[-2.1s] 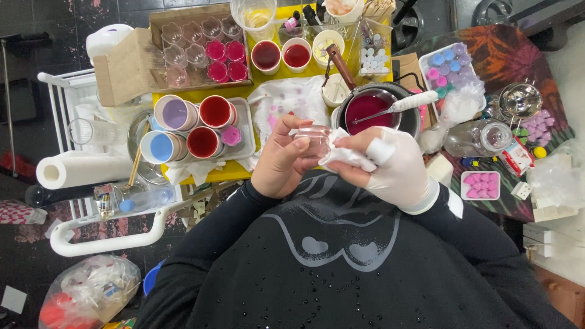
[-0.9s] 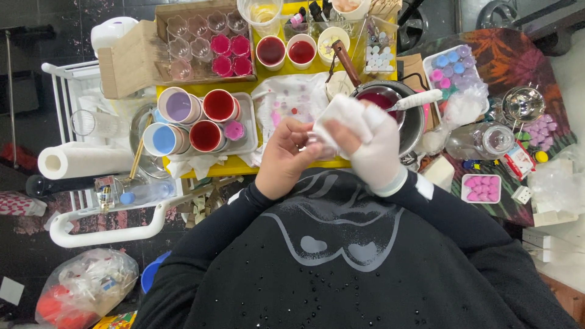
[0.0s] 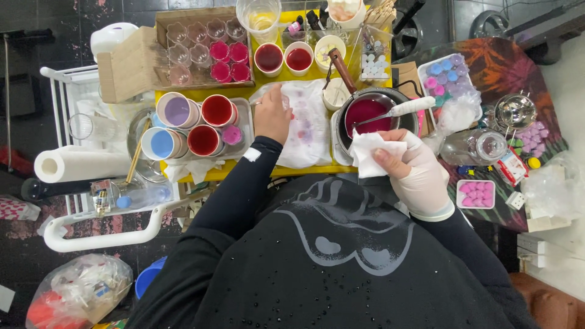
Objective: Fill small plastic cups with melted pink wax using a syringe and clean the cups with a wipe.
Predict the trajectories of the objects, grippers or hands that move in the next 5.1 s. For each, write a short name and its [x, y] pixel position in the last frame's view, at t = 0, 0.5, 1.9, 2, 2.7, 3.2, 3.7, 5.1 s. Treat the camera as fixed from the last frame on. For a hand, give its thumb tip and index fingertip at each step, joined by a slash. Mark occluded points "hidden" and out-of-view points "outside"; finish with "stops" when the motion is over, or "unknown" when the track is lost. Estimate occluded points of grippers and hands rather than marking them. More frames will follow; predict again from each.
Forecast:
white wipe: [375, 153] [346, 153] [319, 131] [318, 130] [327, 112] [289, 104] [341, 104] [333, 157]
small clear plastic cup: [178, 76] [178, 76] hidden hidden [219, 65] [261, 93] [311, 126] [319, 139]
left hand: [291, 112]/[281, 84] [302, 122]/[305, 111] [206, 73]/[177, 59] [204, 74]/[178, 59] [225, 76]/[209, 63] [308, 136]/[303, 107] [320, 143]/[310, 119] [321, 153]/[313, 120]
right hand: [381, 151]/[379, 140] [350, 142]/[347, 142] [320, 141]/[308, 119] [319, 140]/[310, 119] [334, 121]/[328, 104] [300, 128]/[293, 99] [361, 130]/[338, 109] [347, 156]/[332, 155]

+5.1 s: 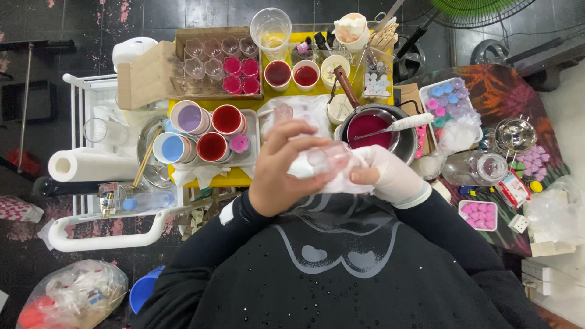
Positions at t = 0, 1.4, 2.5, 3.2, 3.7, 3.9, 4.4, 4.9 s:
white wipe: [340, 175] [342, 160] [330, 171] [335, 145] [359, 139] [356, 152] [340, 172] [364, 146]
small clear plastic cup: [328, 159] [316, 176] [313, 177] [320, 169] [315, 173] [316, 176] stops
left hand: [329, 171]/[323, 140] [304, 159]/[325, 157] [308, 167]/[329, 153] [320, 186]/[318, 153] [309, 197]/[310, 153] [315, 199]/[309, 158] [317, 198]/[311, 160] [296, 194]/[322, 156]
right hand: [353, 176]/[339, 174] [371, 170]/[354, 177] [343, 180]/[338, 157] [346, 153]/[341, 146] [379, 150]/[351, 126] [363, 163]/[358, 155] [350, 173]/[344, 165] [365, 168]/[368, 171]

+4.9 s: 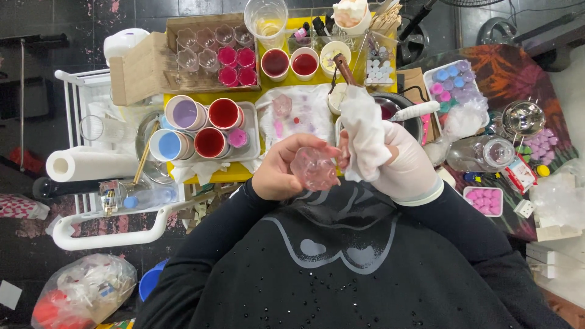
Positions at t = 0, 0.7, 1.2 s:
white wipe: [364, 133] [343, 153] [355, 167]
small clear plastic cup: [314, 169] [317, 156] [319, 158]
left hand: [296, 184]/[321, 144] [315, 175]/[320, 134] [313, 172]/[323, 136]
right hand: [365, 155]/[368, 158] [347, 158]/[343, 149] [357, 156]/[348, 144]

